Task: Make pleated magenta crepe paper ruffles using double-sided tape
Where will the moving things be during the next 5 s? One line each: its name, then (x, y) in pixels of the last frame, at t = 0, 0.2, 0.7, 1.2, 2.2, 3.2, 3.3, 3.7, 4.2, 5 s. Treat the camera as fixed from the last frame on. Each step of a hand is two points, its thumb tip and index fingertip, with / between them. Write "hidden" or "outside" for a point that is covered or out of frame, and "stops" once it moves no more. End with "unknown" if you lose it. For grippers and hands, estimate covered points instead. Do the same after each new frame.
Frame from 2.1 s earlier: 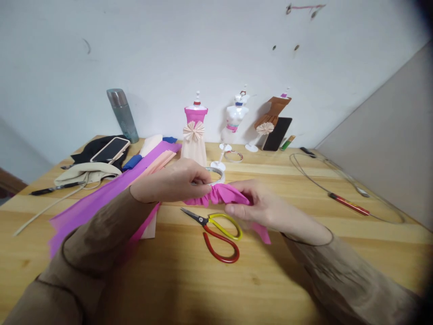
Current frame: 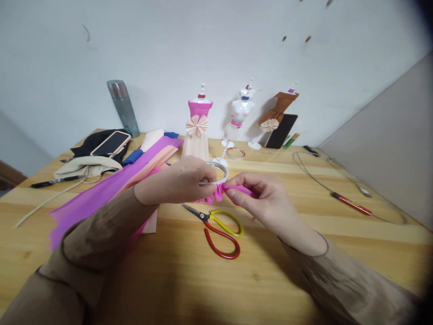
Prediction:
magenta crepe paper strip: (221, 192) (221, 193) (221, 193) (224, 197) (220, 189) (218, 181) (219, 178) (218, 177) (229, 187) (222, 186)
white double-sided tape roll: (213, 173) (213, 174) (215, 173) (216, 174) (211, 172) (211, 167) (212, 164) (214, 161) (216, 167) (213, 171)
left hand: (209, 183)/(197, 185) (209, 183)/(198, 186) (212, 184)/(199, 189) (210, 188)/(198, 191) (208, 183)/(195, 188) (211, 175)/(211, 181) (211, 173)/(211, 179) (216, 174)/(212, 184) (211, 180)/(200, 190) (209, 183)/(203, 192)
right hand: (226, 189)/(225, 192) (226, 189)/(228, 194) (225, 187)/(235, 194) (224, 188)/(241, 194) (223, 189)/(231, 195) (230, 196)/(220, 184) (225, 211)/(222, 202) (217, 213)/(230, 212) (233, 177)/(242, 187) (237, 180)/(248, 191)

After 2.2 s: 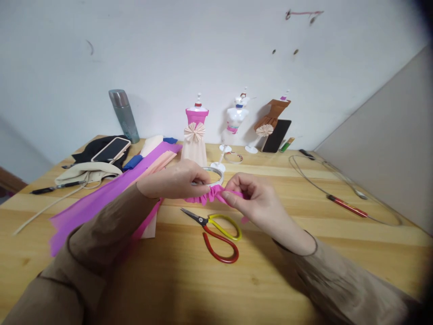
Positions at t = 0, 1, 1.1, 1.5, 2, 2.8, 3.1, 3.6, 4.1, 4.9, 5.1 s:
magenta crepe paper strip: (216, 193) (215, 185) (216, 182) (215, 181) (225, 190) (218, 190) (224, 186) (224, 186) (221, 186) (220, 211) (219, 215)
white double-sided tape roll: (208, 177) (207, 172) (208, 169) (211, 166) (213, 172) (210, 175) (211, 173) (212, 171) (210, 170) (215, 190) (218, 198)
left hand: (206, 188)/(193, 192) (208, 180)/(208, 185) (208, 178)/(208, 183) (212, 178)/(209, 188) (208, 184)/(197, 194) (206, 187)/(200, 196) (207, 185)/(203, 192) (210, 182)/(197, 192) (207, 181)/(200, 190) (209, 202)/(202, 211) (210, 206)/(209, 211)
right hand: (219, 193)/(228, 199) (227, 200)/(217, 189) (223, 215)/(219, 206) (213, 216)/(226, 215) (229, 181)/(238, 191) (232, 184)/(243, 195) (241, 185)/(241, 186) (218, 191)/(221, 196) (214, 196)/(218, 200) (229, 185)/(219, 186) (231, 197)/(224, 205)

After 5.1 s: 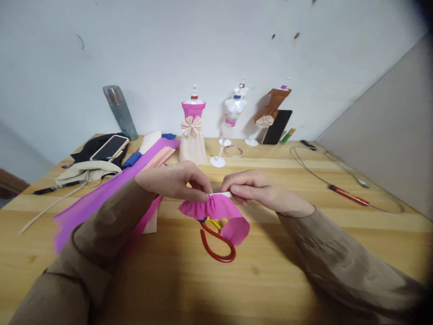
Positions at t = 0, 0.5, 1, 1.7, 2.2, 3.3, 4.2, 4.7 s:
magenta crepe paper strip: (218, 209) (216, 223) (214, 198) (217, 195) (229, 191) (218, 192) (224, 189) (225, 191)
white double-sided tape roll: (216, 191) (209, 205) (213, 185) (214, 166) (216, 163) (218, 175) (219, 170) (217, 172)
left hand: (208, 200)/(208, 205) (209, 205)/(212, 212) (214, 188)/(195, 193) (216, 179)/(198, 188) (227, 184)/(198, 187) (220, 187)/(216, 196) (219, 184)/(215, 196) (215, 186)/(205, 197)
right hand: (229, 190)/(223, 198) (223, 198)/(222, 207) (222, 181)/(218, 189) (242, 168)/(220, 185) (225, 189)/(230, 192) (228, 186)/(226, 189) (232, 181)/(239, 192) (230, 181)/(242, 195)

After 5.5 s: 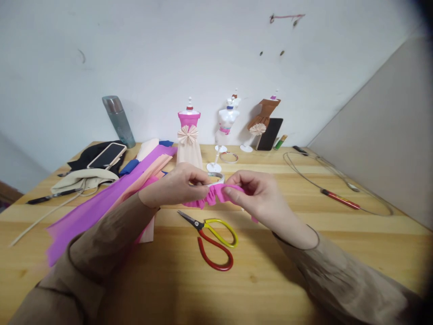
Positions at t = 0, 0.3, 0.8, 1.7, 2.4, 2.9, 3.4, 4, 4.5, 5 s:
right hand: (224, 189)/(228, 197) (223, 191)/(226, 199) (221, 191)/(227, 198) (219, 187)/(235, 192) (224, 188)/(226, 194) (223, 188)/(225, 195) (224, 189)/(224, 195) (223, 186)/(235, 195) (221, 187)/(231, 196) (225, 185)/(232, 193)

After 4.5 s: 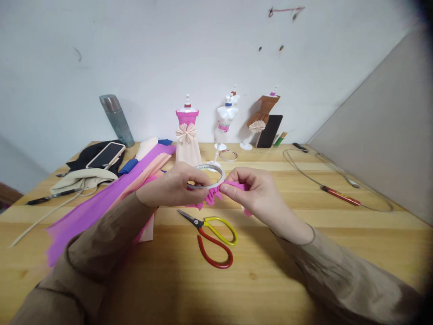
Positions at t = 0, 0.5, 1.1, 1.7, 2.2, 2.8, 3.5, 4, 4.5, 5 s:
magenta crepe paper strip: (214, 193) (216, 192) (215, 192) (215, 193) (217, 194) (217, 194) (217, 179) (213, 188) (211, 188) (210, 192)
left hand: (208, 192)/(206, 202) (210, 190)/(207, 197) (205, 189)/(203, 198) (204, 189)/(204, 200) (207, 191)/(207, 200) (205, 191)/(206, 203) (207, 180)/(205, 185) (210, 186)/(206, 190) (210, 186)/(208, 191) (212, 189)/(209, 194)
right hand: (219, 185)/(230, 194) (223, 184)/(231, 191) (222, 186)/(227, 194) (224, 188)/(226, 195) (223, 186)/(231, 193) (223, 185)/(234, 192) (234, 184)/(234, 161) (233, 185)/(232, 185) (227, 193)/(222, 198) (225, 195)/(217, 200)

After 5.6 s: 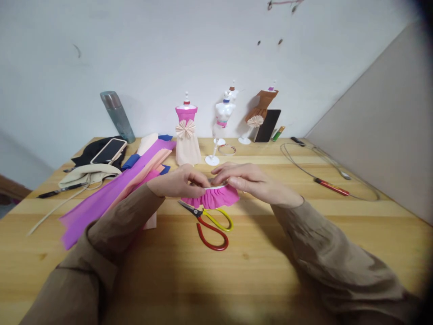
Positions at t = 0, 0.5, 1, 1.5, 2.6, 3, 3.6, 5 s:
magenta crepe paper strip: (213, 197) (206, 201) (211, 192) (211, 190) (211, 179) (211, 179) (213, 178) (218, 181)
white double-sided tape roll: (213, 182) (210, 185) (210, 182) (206, 177) (204, 165) stops
left hand: (205, 193)/(205, 199) (211, 192)/(204, 198) (206, 190)/(195, 195) (204, 186)/(200, 192) (207, 175)/(200, 184) stops
right hand: (225, 182)/(216, 188) (217, 195)/(213, 196) (228, 165)/(214, 164) (215, 181)/(229, 189) (218, 180)/(218, 187) (217, 183)/(218, 190) (219, 178)/(222, 187) (220, 177)/(224, 188)

